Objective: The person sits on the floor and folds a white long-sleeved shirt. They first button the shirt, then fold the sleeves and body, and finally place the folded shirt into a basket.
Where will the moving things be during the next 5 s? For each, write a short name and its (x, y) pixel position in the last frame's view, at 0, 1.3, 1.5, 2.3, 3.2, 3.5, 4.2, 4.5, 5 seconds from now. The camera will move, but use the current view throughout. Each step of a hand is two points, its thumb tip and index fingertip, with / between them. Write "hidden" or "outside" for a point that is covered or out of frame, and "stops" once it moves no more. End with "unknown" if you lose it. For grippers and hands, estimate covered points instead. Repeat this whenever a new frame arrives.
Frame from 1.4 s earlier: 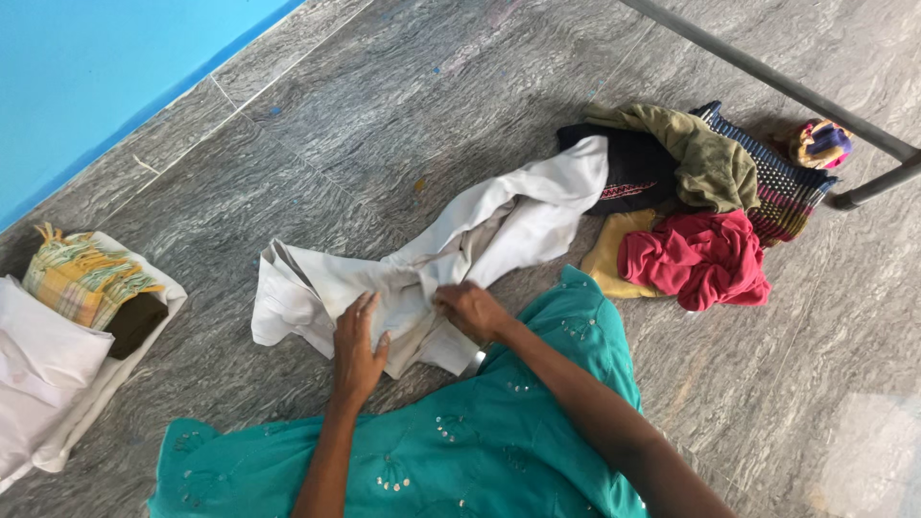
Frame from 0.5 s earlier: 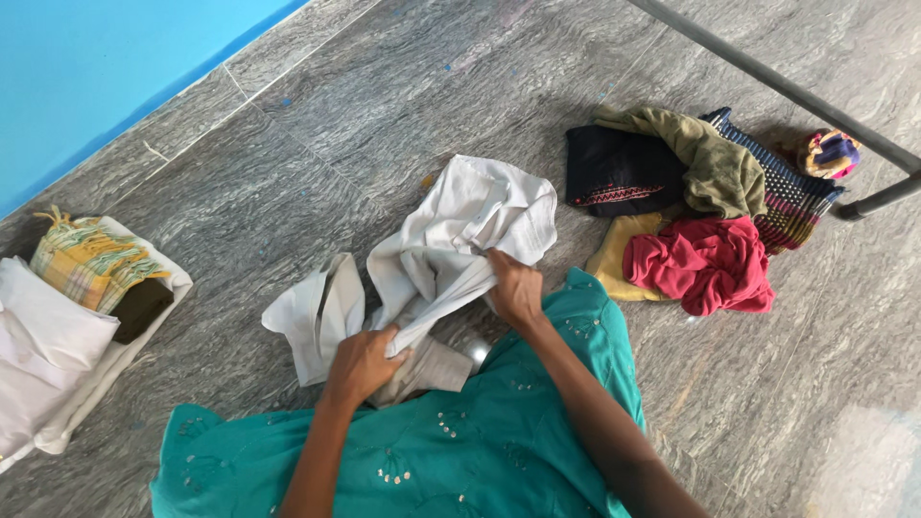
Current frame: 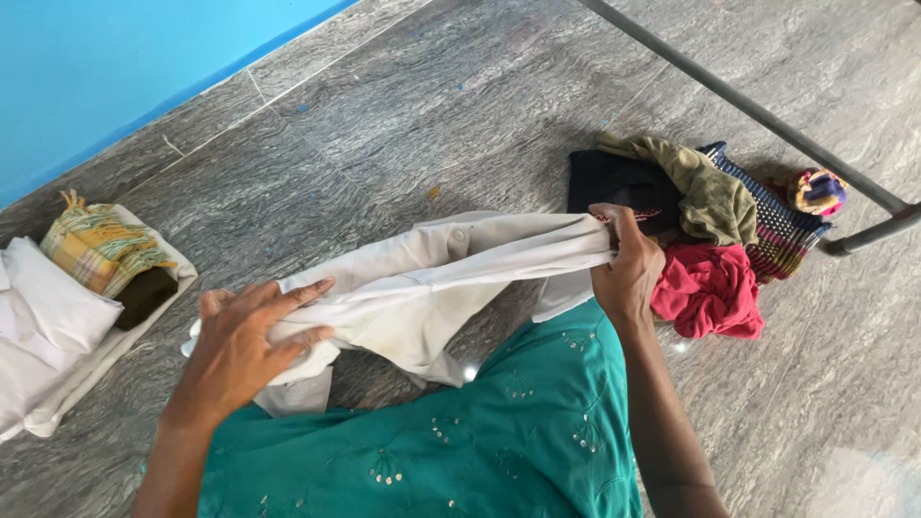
white long-sleeved shirt: (426, 288) (332, 18) (346, 34) (418, 240) (412, 249) (405, 251) (396, 237) (391, 255) (417, 251)
left hand: (321, 346)/(315, 296) (129, 95)/(122, 58) (221, 163)/(210, 140) (362, 330)/(369, 316) (235, 296)/(230, 266) (370, 348)/(398, 332) (299, 306)/(298, 291) (328, 339)/(316, 294) (381, 277)/(380, 275)
right hand: (602, 240)/(597, 209) outside (573, 42)/(552, 7) (418, 337)/(401, 323) (509, 269)/(501, 261) (439, 298)/(422, 277) (431, 290)/(422, 277) (437, 278)/(434, 285) (482, 252)/(477, 234)

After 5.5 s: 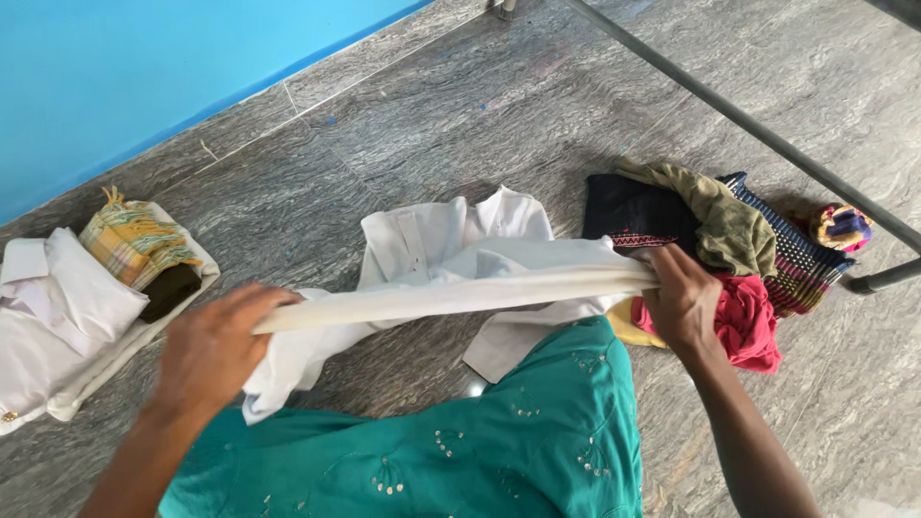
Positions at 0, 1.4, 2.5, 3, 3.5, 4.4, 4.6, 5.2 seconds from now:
white long-sleeved shirt: (449, 281) (420, 221) (418, 246) (418, 262) (421, 251) (418, 255) stops
left hand: (276, 326)/(291, 298) (335, 333)/(343, 318) (448, 343)/(455, 325) (447, 345)/(435, 341) (430, 297)/(424, 296) (427, 295)/(424, 294) (436, 297)/(424, 300) (408, 295)/(409, 305)
right hand: (652, 273)/(644, 255) (519, 296)/(513, 281) (454, 306)/(454, 302) (446, 309)/(447, 302) (440, 303)/(438, 288) (442, 300)/(438, 296) (442, 298)/(440, 294) (442, 311)/(438, 300)

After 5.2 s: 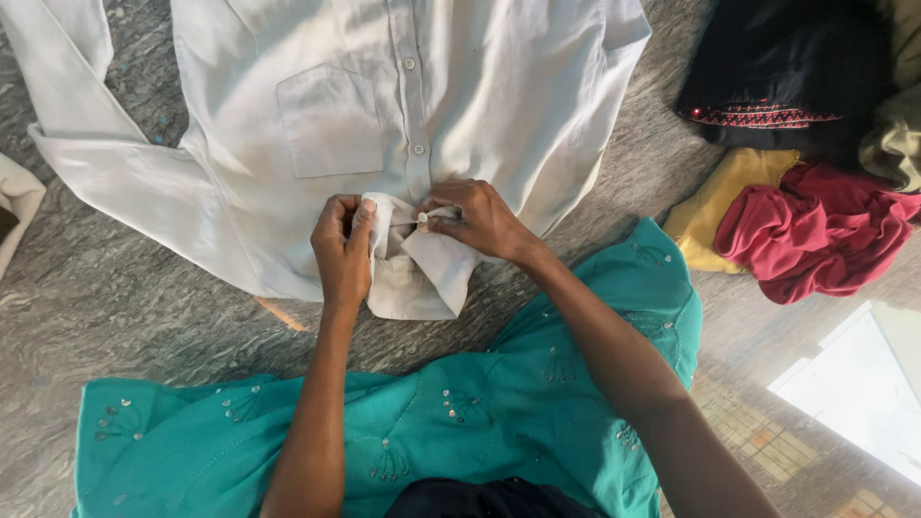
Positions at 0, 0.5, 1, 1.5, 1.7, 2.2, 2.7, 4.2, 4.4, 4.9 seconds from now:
white long-sleeved shirt: (394, 127) (391, 127) (393, 124) (391, 120) (392, 121) (390, 124) (392, 122) (392, 139) stops
left hand: (369, 205)/(371, 215) (424, 237)/(429, 218) (418, 234)/(410, 223) (406, 212)/(409, 212) (412, 212)/(409, 211) (406, 205)/(402, 214) (382, 216)/(378, 222) (409, 199)/(408, 205) (408, 200)/(405, 206) (373, 191)/(375, 202)
right hand: (427, 234)/(422, 211) (438, 200)/(444, 188) (439, 206)/(440, 193) (425, 229)/(429, 199) (424, 225)/(420, 200) (424, 216)/(429, 198) (437, 226)/(430, 205) (430, 215)/(438, 201) (418, 214)/(436, 202) (426, 232)/(441, 225)

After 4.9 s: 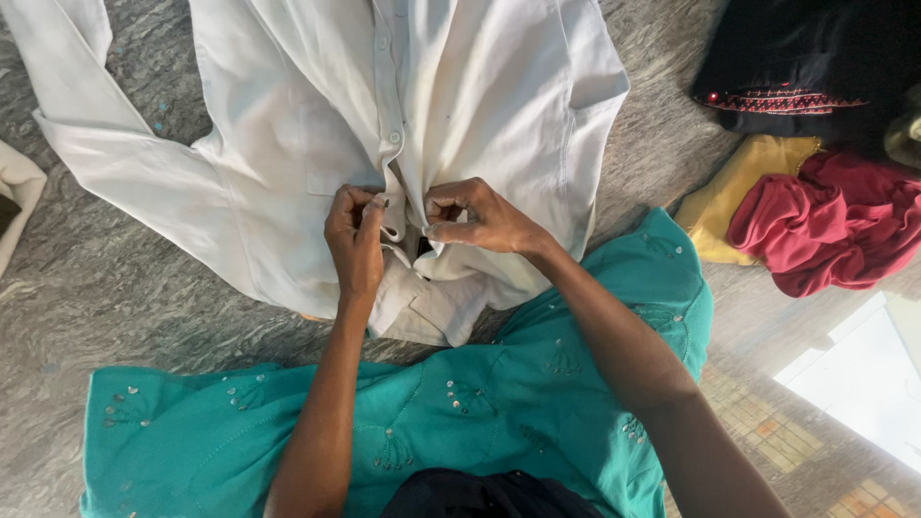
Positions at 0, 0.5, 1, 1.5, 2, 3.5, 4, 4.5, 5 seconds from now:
white long-sleeved shirt: (396, 151) (399, 158) (399, 157) (398, 159) (400, 160) (410, 158) (405, 167) stops
left hand: (378, 197)/(381, 207) (382, 193)/(371, 203) (405, 200)/(397, 203) (411, 202)/(401, 209) (416, 205)/(407, 203) (418, 198)/(404, 173) (400, 193)/(396, 194) (411, 200)/(404, 204) (407, 198)/(406, 208)
right hand: (430, 236)/(445, 229) (442, 250)/(457, 233) (425, 225)/(427, 203) (427, 214)/(432, 186) (429, 219)/(437, 205) (429, 225)/(409, 194) (437, 184)/(433, 158) (425, 205)/(429, 189) (430, 205)/(436, 195)

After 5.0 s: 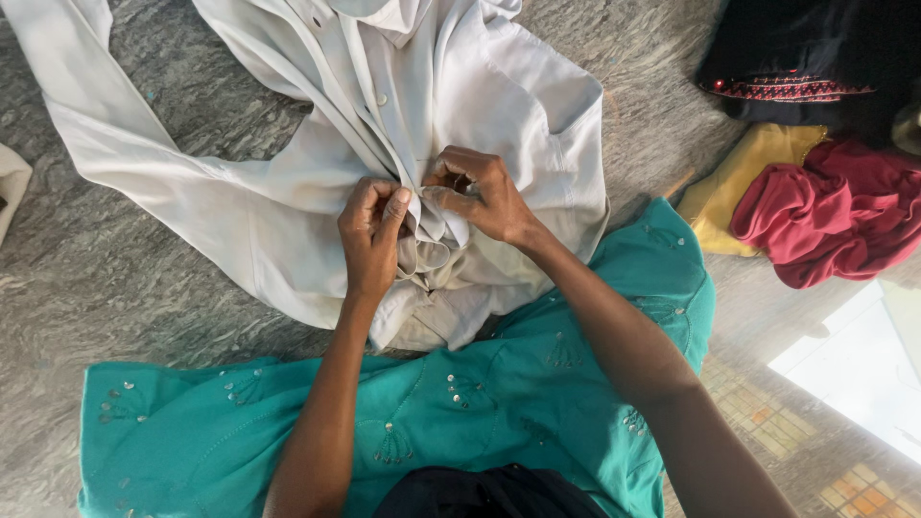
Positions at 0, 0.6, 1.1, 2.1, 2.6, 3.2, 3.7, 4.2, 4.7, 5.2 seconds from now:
white long-sleeved shirt: (406, 165) (406, 166) (408, 173) (411, 174) (410, 163) (410, 194) (411, 242) (384, 342) hidden (244, 491)
left hand: (405, 191)/(405, 202) (397, 188)/(392, 193) (371, 184)/(364, 197) (380, 200)/(384, 184) (437, 205)/(419, 187) (406, 198)/(389, 163) (323, 362)/(334, 338) (228, 416)/(206, 400) unknown
right hand: (430, 198)/(435, 188) (428, 211)/(426, 207) (486, 146)/(482, 147) (446, 178)/(444, 155) (525, 105)/(525, 92) (451, 154)/(441, 115) (509, 366)/(497, 346) (563, 378)/(576, 347) unknown

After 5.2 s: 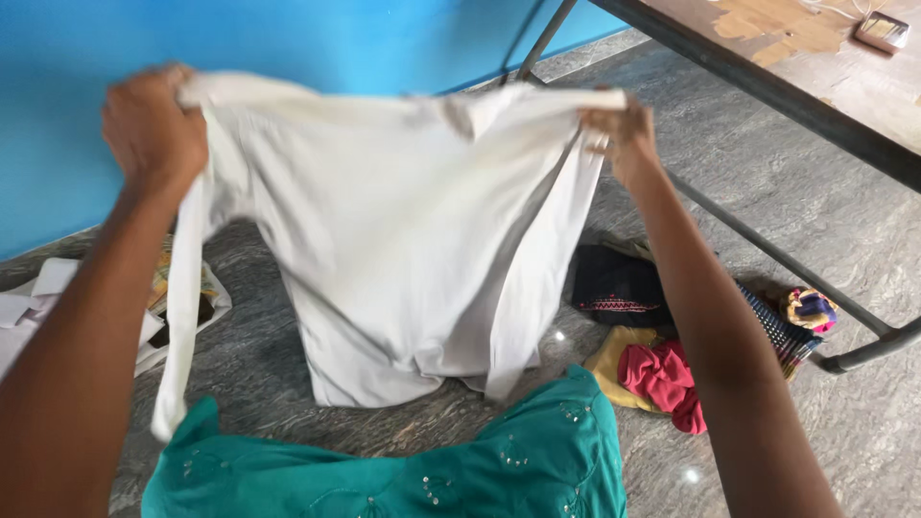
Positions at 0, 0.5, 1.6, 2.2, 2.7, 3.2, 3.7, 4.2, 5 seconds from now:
white long-sleeved shirt: (403, 230) (385, 105) (389, 273) (389, 283) (394, 293) (395, 291) (397, 294) (405, 292) (405, 294)
left hand: (187, 103)/(192, 72) (99, 23)/(131, 21) (374, 362)/(363, 360) (420, 339)/(414, 318) (424, 327)/(417, 336) (419, 325)/(415, 320) (420, 330)/(416, 319) (441, 348)/(443, 356) (422, 329)/(414, 327)
right hand: (611, 97)/(596, 95) (666, 58)/(655, 49) (467, 335)/(467, 332) (454, 294)/(458, 292) (450, 318)/(456, 318) (452, 320)/(453, 317) (454, 336)/(451, 331) (447, 321)/(448, 320) (454, 323)/(451, 317)

